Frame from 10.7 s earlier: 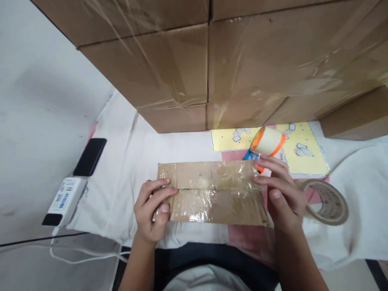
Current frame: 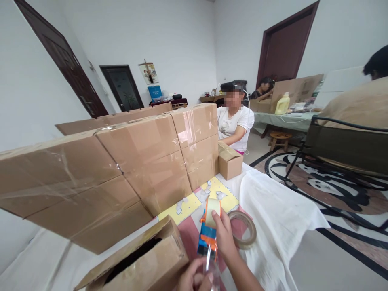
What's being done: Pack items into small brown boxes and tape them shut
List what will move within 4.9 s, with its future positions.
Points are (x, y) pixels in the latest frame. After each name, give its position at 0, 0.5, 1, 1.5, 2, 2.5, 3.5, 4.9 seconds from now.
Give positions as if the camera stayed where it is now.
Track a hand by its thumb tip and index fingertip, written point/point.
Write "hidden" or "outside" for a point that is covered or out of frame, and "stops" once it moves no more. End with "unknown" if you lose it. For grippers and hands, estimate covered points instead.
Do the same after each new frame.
orange and blue tape dispenser: (209, 226) (209, 229) (204, 235) (200, 234) (203, 230) (201, 231) (202, 231) (204, 232)
right hand: (213, 210)/(208, 209) (214, 210)/(209, 206) (200, 215)/(201, 212) (200, 218)/(201, 227) (211, 206)/(205, 214) (207, 209)/(202, 223) (208, 214)/(206, 224) (209, 211)/(203, 211)

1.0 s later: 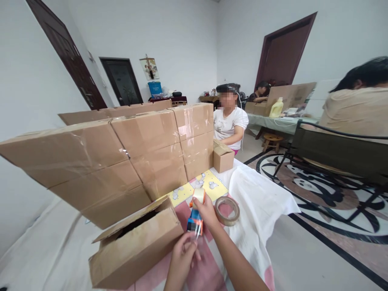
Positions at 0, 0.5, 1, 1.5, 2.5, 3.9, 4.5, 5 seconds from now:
left hand: (200, 237)/(198, 235) (200, 239)/(198, 234) (194, 237)/(198, 233) (189, 237)/(193, 236) (189, 239)/(193, 239) (189, 230)/(191, 237) (187, 233)/(191, 243) (186, 233)/(190, 244)
right hand: (194, 196)/(195, 195) (194, 198)/(194, 207) (203, 189)/(198, 197) (200, 191)/(195, 203) (200, 195)/(199, 203) (202, 193)/(197, 194) (200, 195)/(196, 197) (199, 196)/(196, 199)

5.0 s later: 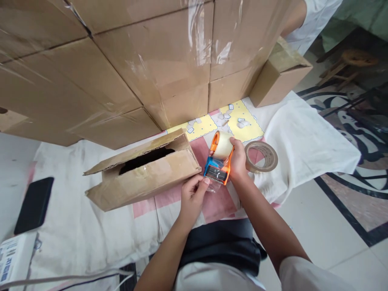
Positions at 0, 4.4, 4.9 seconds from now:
orange and blue tape dispenser: (219, 158) (223, 123) (223, 123)

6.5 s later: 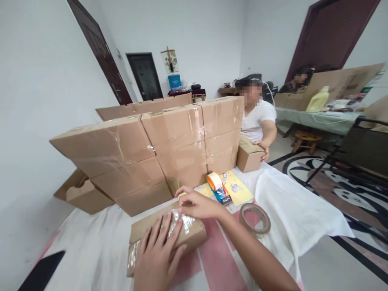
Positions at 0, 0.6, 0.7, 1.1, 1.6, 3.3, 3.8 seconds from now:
small brown cardboard box: (167, 237) (168, 235) (168, 236) (167, 236) (169, 236) (269, 173) (246, 156)
left hand: (179, 241)/(182, 220) (180, 242)/(170, 218) (180, 241)/(169, 219) (178, 241)/(184, 222) (180, 241)/(186, 224) (181, 259)/(195, 257) (165, 242)/(175, 235)
right hand: (179, 212)/(184, 213) (184, 210)/(188, 214) (181, 216)/(185, 218) (182, 213)/(183, 216) (186, 210)/(184, 200) (271, 185)/(287, 172) (242, 165)/(253, 149)

